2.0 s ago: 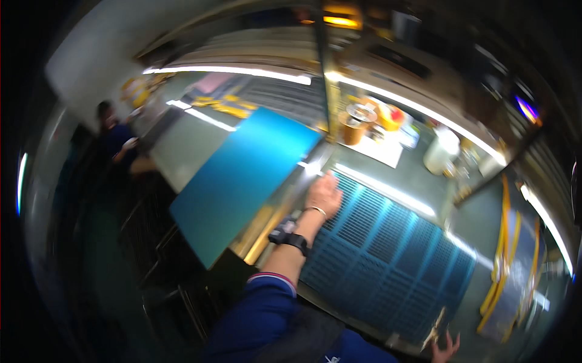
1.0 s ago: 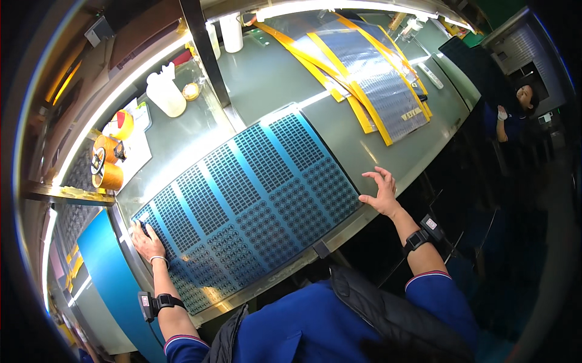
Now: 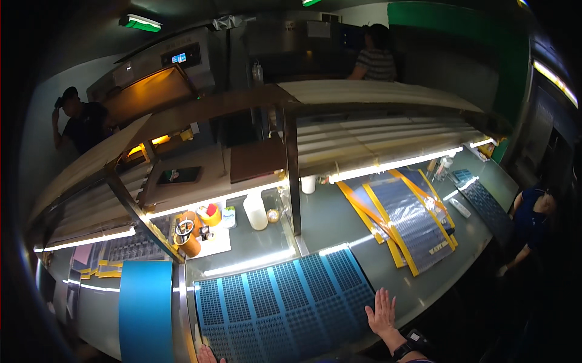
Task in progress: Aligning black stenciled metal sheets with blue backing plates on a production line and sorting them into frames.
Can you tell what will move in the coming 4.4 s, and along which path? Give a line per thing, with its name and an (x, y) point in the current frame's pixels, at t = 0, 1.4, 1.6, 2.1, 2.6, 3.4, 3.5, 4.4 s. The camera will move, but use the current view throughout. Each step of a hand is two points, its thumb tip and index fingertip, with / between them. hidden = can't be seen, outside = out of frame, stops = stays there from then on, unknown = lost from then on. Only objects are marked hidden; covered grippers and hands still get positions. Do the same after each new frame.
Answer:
large blue backing plate: (284, 309) (261, 334) (270, 307) (275, 309) (330, 313) stops
black grid-patterned stencil film: (284, 309) (266, 329) (274, 303) hidden hidden hidden hidden hidden
large blue backing plate: (145, 310) (145, 310) (145, 310) (145, 310) (148, 331) (208, 357) (205, 355) (264, 354)
left hand: (224, 358)/(209, 347) (199, 356)/(188, 346) outside outside outside outside outside outside
right hand: (367, 308)/(379, 292) (360, 312)/(368, 308) (352, 253)/(353, 230) (288, 352)/(289, 333) (284, 359)/(286, 342) outside outside outside

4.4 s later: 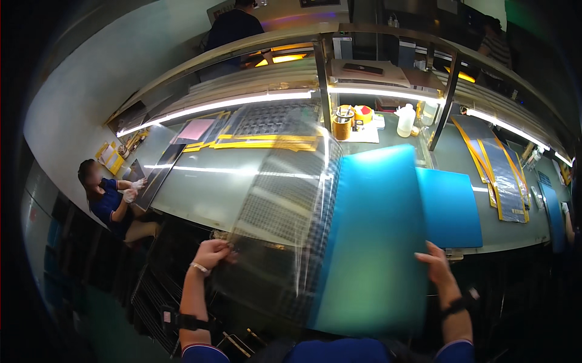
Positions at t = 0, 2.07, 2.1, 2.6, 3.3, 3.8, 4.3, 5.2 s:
large blue backing plate: (375, 240) (489, 309) (490, 309) (482, 304) (479, 302) hidden hidden hidden
black stencil film with circles and grids: (277, 227) (279, 223) (282, 223) (313, 213) (323, 209) (296, 143) (358, 238) (407, 215)
left hand: (227, 250)/(231, 246) (260, 240)/(254, 228) (264, 239)/(258, 228) (310, 228)/(306, 216) (321, 224)/(319, 214) (283, 261)/(283, 248) (299, 296)/(306, 289) (336, 228)/(339, 213)
right hand: (419, 256)/(415, 241) (462, 311)/(472, 312) (462, 311)/(472, 312) (468, 306)/(478, 305) (469, 302)/(479, 301) (417, 322)/(414, 322) (463, 233)/(439, 245) (486, 230)/(487, 228)

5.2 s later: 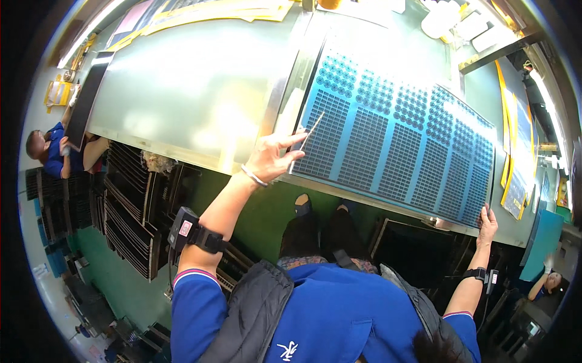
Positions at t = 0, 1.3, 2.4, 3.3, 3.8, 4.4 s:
left hand: (298, 151)/(306, 128) (290, 163)/(314, 144) (275, 170)/(295, 145) (338, 105)/(330, 82) (307, 56)/(303, 42) (317, 60)/(304, 42)
right hand: (484, 208)/(485, 204) (486, 213)/(488, 207) (487, 142)/(488, 134) (483, 142)/(491, 135) (469, 195)/(486, 176) (443, 215)/(454, 191)

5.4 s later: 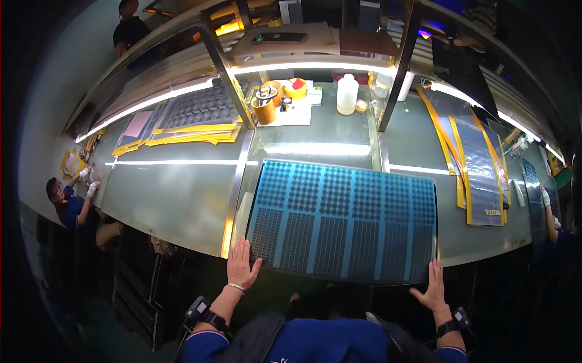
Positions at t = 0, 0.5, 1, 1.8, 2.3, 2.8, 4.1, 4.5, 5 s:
large blue backing plate: (346, 221) (331, 250) (400, 83) (493, 34) (493, 34) hidden hidden hidden hidden
black stencil film with circles and grids: (346, 221) (331, 250) (399, 83) (493, 34) (493, 34) hidden hidden hidden hidden
narrow black striped stencil film: (462, 77) (462, 77) (462, 77) (455, 72) (450, 116) (372, 208) (176, 229) stops
narrow blue backing plate: (462, 77) (462, 77) (462, 77) (455, 72) (450, 116) (372, 208) (176, 229) stops
left hand: (259, 259)/(245, 240) (218, 250)/(218, 254) unknown
right hand: (412, 291)/(433, 262) (422, 295)/(413, 288) (454, 225)/(455, 222) (480, 92)/(486, 103) (454, 192)/(453, 185) (372, 300)/(362, 303) (217, 206)/(218, 194) (270, 212)/(274, 197) (263, 226)/(269, 211)

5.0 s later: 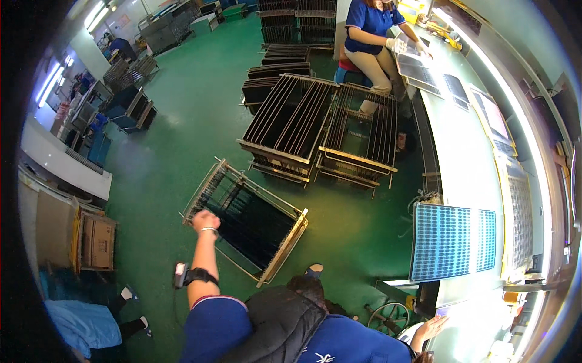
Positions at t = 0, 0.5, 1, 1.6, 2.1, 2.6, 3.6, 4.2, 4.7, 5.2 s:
narrow black striped stencil film: (452, 242) (452, 242) (452, 242) (452, 242) (452, 242) (452, 242) (452, 242) (452, 242) (452, 242) (470, 242)
narrow blue backing plate: (227, 231) (234, 227) (237, 219) (500, 230) (444, 338) (441, 343) (455, 355) (464, 338) (453, 343) (453, 343)
left hand: (210, 214)/(208, 209) (249, 218)/(242, 224) (230, 217)/(229, 218) (459, 257)/(463, 243) (416, 338)/(410, 336) (400, 261)/(396, 261) (439, 262)/(431, 266) (417, 269)/(430, 263) (412, 278)/(418, 273) (424, 269)/(426, 267)
right hand: (437, 316)/(446, 316) (446, 323)/(455, 324) (437, 322)/(445, 323) (427, 324)/(435, 307) outside outside outside (496, 311)/(490, 319) (460, 271)/(468, 261) (448, 285)/(459, 263)

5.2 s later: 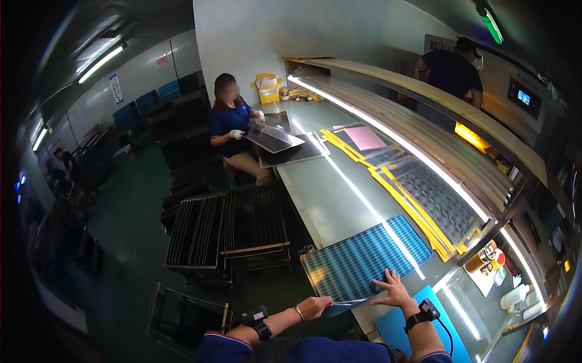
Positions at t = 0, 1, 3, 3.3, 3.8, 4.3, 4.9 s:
narrow black striped stencil film: (366, 261) (424, 296) (425, 347) (427, 349) (424, 351) (416, 349) (421, 348)
left hand: (330, 306)/(331, 304) (351, 270)/(358, 280) (371, 323)/(393, 316) (368, 319)/(393, 313) (364, 319)/(390, 314) unknown
right hand: (372, 306)/(374, 282) (405, 335)/(402, 321) outside outside outside stops

